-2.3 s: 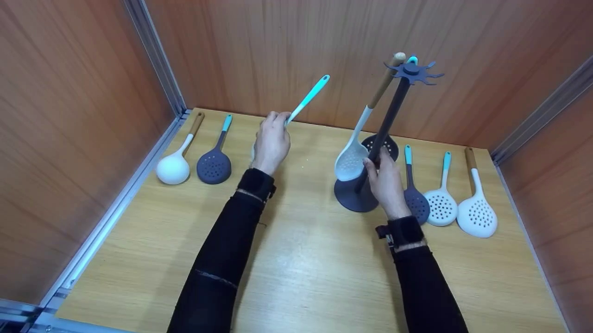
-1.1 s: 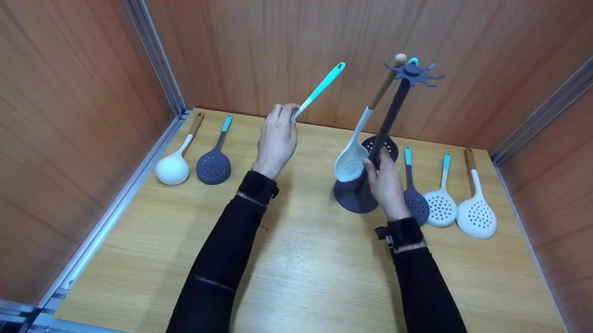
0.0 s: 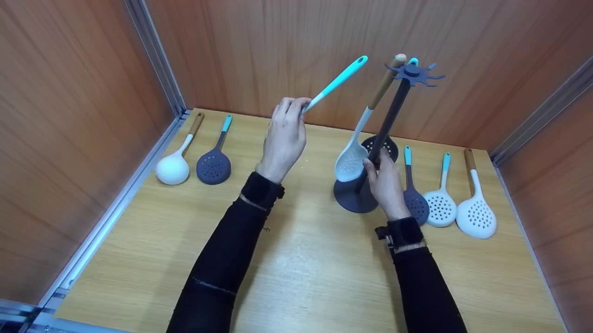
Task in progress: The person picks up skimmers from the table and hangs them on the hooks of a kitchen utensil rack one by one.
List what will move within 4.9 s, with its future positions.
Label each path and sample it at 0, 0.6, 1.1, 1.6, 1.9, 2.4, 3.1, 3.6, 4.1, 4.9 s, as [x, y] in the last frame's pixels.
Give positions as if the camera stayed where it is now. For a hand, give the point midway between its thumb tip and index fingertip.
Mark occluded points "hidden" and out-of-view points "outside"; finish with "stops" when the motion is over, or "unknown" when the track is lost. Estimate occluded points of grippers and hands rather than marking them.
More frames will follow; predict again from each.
white ladle with teal handle: [307, 109] [312, 108] [317, 109] [321, 110] [324, 111] [330, 114] [336, 116] [342, 118] [347, 121] [355, 122]
left hand: [301, 109] [307, 107] [311, 109] [315, 110] [316, 112] [322, 114] [328, 117] [333, 121] [338, 127] [342, 133]

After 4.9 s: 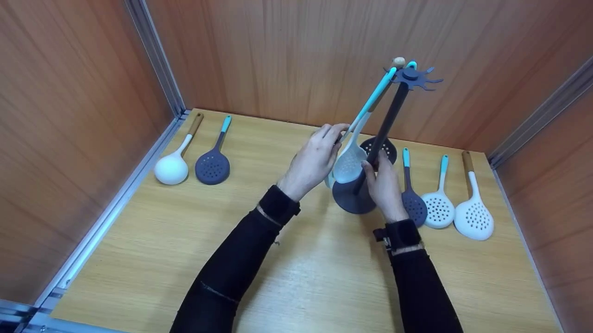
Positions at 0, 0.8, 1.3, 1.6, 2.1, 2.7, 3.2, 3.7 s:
left hand: [341, 135] [322, 131] [299, 126] [287, 124] [268, 127] [244, 130] [232, 133] [221, 140]

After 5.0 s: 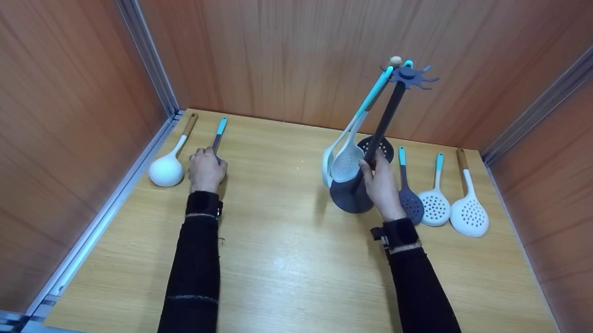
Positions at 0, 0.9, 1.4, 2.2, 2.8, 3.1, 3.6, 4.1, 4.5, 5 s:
dark gray skimmer with teal handle: [214, 150] [223, 156] [228, 150] [243, 128] [262, 129] [267, 129] [276, 128] [289, 130] [301, 134] [311, 136]
left hand: [212, 155] [215, 163] [220, 155] [239, 132] [255, 133] [262, 132] [272, 132] [284, 135] [295, 139] [305, 143]

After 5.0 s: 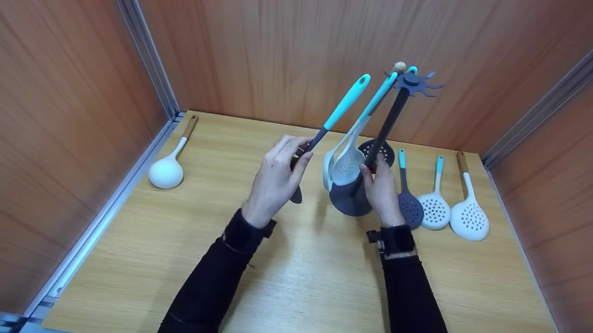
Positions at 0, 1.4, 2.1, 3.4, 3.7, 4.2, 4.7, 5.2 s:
dark gray skimmer with teal handle: [314, 141] [334, 146] [343, 147] [353, 147] [354, 146] stops
left hand: [309, 148] [327, 151] [338, 150] [343, 157] [343, 158] [340, 159] [331, 153] [314, 146]

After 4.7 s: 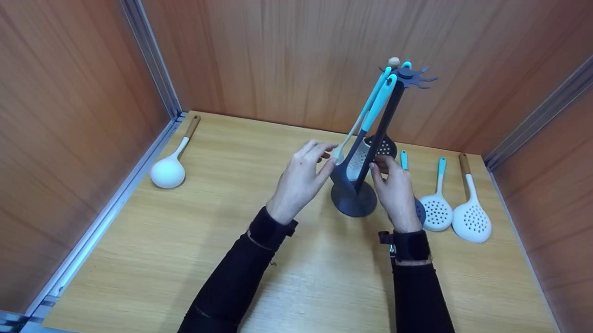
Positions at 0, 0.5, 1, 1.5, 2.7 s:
left hand: [333, 153] [315, 146] [284, 143] [260, 142] [211, 144]
right hand: [369, 161] [369, 167] [359, 176] [349, 190] [324, 224]

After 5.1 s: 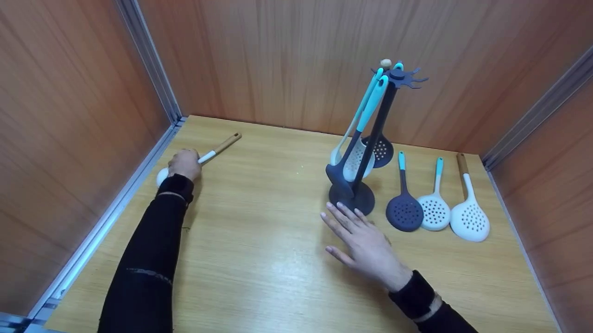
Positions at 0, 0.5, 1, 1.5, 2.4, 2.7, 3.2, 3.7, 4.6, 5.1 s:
white ladle with wooden handle: [202, 160] [206, 162] [211, 159] [222, 151] [238, 149] [246, 147] [258, 147] [268, 147] [295, 157] [308, 169]
left hand: [192, 164] [198, 165] [203, 162] [214, 155] [232, 152] [240, 152] [252, 153] [261, 156] [283, 169] [296, 180]

